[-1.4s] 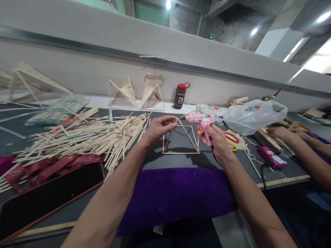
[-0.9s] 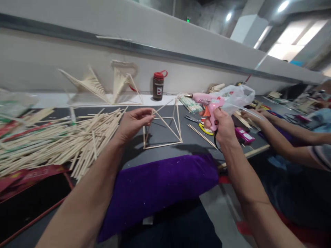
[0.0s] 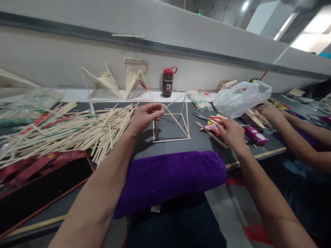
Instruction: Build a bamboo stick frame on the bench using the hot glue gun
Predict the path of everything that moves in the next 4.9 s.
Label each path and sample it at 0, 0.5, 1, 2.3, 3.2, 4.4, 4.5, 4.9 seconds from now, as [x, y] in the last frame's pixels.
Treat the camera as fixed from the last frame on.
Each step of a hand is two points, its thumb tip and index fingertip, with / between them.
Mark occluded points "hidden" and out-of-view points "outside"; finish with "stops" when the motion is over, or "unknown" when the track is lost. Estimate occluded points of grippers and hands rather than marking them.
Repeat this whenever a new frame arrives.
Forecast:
right hand: [217, 124]/[216, 125] [164, 107]/[163, 103] [164, 111]/[163, 109] [164, 111]/[164, 111] [167, 113]/[166, 113] [166, 110]/[164, 113] stops

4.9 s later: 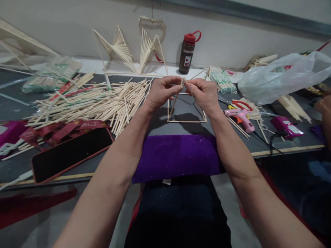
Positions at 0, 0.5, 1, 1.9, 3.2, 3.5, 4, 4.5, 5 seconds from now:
left hand: [182, 89]/[184, 84] [183, 89]/[183, 83] [184, 88]/[183, 83] [182, 89]/[183, 83] [183, 89]/[184, 84] [183, 89]/[184, 84] [182, 89]/[184, 81] [170, 79]/[170, 77] [163, 84]/[163, 81]
right hand: [184, 82]/[182, 87] [184, 84]/[181, 88] [184, 84]/[181, 88] [185, 85]/[180, 87] [184, 84]/[181, 88] [185, 84]/[181, 88] [185, 85]/[180, 86] [197, 78]/[192, 81] [259, 85]/[249, 88]

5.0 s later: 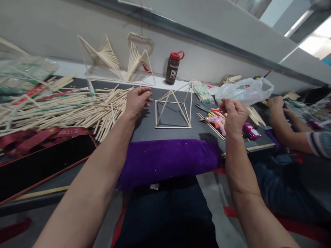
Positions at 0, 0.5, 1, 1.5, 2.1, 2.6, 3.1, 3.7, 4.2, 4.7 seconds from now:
left hand: [152, 94]/[152, 91] [165, 99]/[165, 96] [198, 116]/[201, 114] [198, 100]/[200, 101] [195, 118]/[198, 117] [164, 159]/[164, 152] [164, 163]/[163, 155] [167, 162]/[166, 153] [164, 163]/[166, 151] [170, 65]/[171, 62]
right hand: [228, 99]/[222, 101] [227, 116]/[224, 114] [193, 107]/[190, 103] [207, 98]/[204, 104] [239, 89]/[232, 90] [160, 142]/[159, 146] [148, 139]/[150, 138] [154, 137]/[153, 136] [158, 140]/[160, 142] [209, 73]/[204, 75]

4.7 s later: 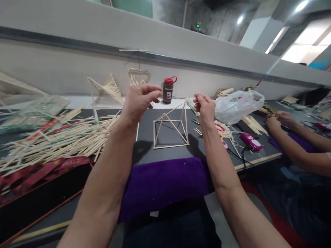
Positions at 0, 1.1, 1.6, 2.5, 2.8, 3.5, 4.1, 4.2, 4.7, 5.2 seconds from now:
pink hot glue gun: [223, 142] [223, 142] [223, 142] [216, 134] [214, 127] [209, 106] [198, 102] stops
left hand: [161, 96]/[162, 93] [177, 109]/[180, 108] [178, 108]/[181, 108] [179, 108]/[180, 107] [178, 108]/[179, 107] stops
right hand: [198, 95]/[195, 97] [186, 105]/[185, 102] [183, 105]/[182, 103] [218, 132]/[220, 133] unknown

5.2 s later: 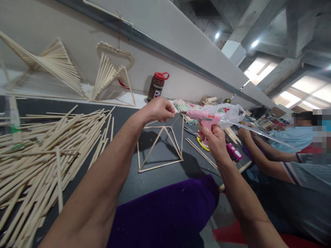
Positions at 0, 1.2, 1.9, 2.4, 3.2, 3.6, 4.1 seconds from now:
pink hot glue gun: [205, 118] [219, 143] [208, 149] [209, 148] stops
right hand: [202, 127]/[201, 131] [216, 146]/[217, 147] [209, 146]/[209, 148] [187, 111]/[183, 106] [183, 112]/[181, 109] stops

